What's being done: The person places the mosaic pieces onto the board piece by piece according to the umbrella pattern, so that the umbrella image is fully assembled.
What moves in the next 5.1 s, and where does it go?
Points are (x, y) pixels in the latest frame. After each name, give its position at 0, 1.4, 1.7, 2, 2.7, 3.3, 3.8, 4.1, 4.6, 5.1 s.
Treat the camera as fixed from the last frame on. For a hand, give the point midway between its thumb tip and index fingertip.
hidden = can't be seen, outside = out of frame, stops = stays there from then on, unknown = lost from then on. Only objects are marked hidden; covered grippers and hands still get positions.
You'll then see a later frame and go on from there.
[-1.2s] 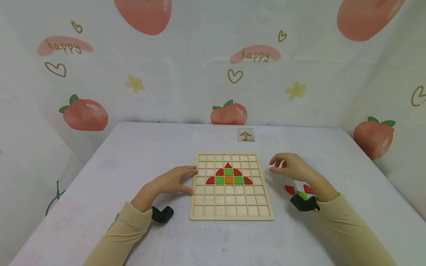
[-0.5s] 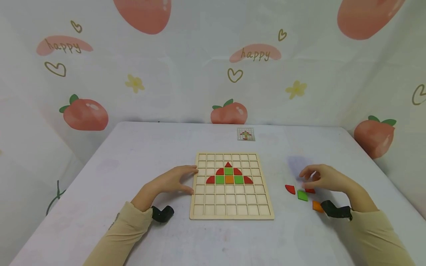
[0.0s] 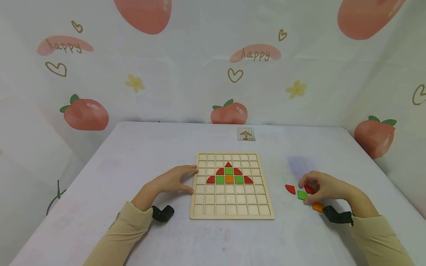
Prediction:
green square tile: (302, 195) (279, 185) (260, 186) (245, 187) (230, 189) stops
right hand: (302, 197) (279, 188) (260, 189) (244, 191) (228, 192) (234, 187) (281, 185) (303, 199) (313, 208) (312, 210)

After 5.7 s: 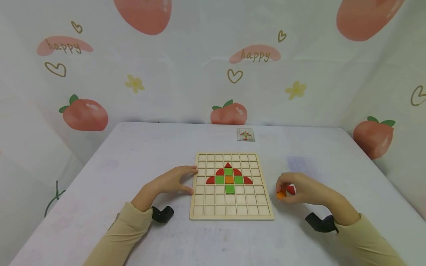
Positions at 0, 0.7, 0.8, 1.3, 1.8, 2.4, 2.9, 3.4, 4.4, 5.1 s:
orange square tile: (282, 196) (245, 196) (242, 196) (233, 199) stops
red quarter-circle tile: (309, 190) (309, 190) (309, 190) (309, 190) (309, 190) (309, 190) (309, 190) (308, 189) (304, 185) (262, 189)
right hand: (279, 199) (241, 201) (238, 201) (228, 205) (226, 204) (255, 191) (304, 192) (307, 195) (302, 191) (257, 193)

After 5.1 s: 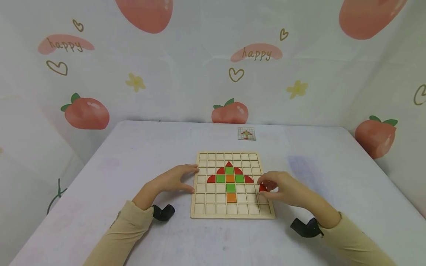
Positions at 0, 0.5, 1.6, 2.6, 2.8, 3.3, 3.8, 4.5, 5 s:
red quarter-circle tile: (263, 188) (240, 200) (233, 205) (231, 208) stops
red quarter-circle tile: (291, 189) (291, 189) (291, 189) (291, 189) (291, 189) (290, 186) (289, 186) (262, 189) (237, 199)
right hand: (258, 192) (235, 206) (228, 210) (276, 184) (287, 187) (289, 192) (289, 191) (260, 195) (235, 204)

